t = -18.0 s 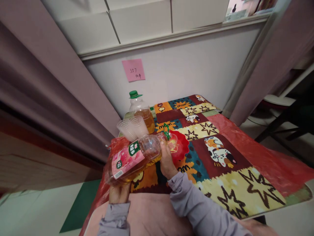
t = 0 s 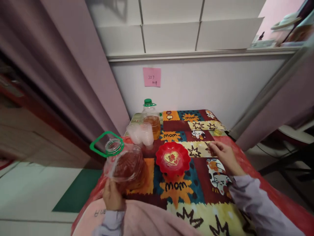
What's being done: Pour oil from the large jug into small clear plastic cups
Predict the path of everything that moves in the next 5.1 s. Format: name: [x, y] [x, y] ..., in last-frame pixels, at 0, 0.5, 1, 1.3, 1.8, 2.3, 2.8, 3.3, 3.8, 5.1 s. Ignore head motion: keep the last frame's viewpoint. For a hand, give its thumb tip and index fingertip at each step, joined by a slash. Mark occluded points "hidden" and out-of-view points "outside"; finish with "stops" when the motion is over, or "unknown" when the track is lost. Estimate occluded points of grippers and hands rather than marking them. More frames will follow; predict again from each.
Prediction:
small clear plastic cup: hidden hidden hidden hidden hidden hidden [144, 132] [145, 131] [146, 128] [173, 156]
right hand: [209, 142]/[208, 147] [184, 161]/[188, 173] [186, 138]/[179, 159] [190, 135]/[183, 156] [191, 138]/[183, 159] [175, 142]/[176, 156] [149, 137]/[147, 135] [145, 134]/[147, 134] [148, 133]/[149, 134] [183, 152]/[185, 146]

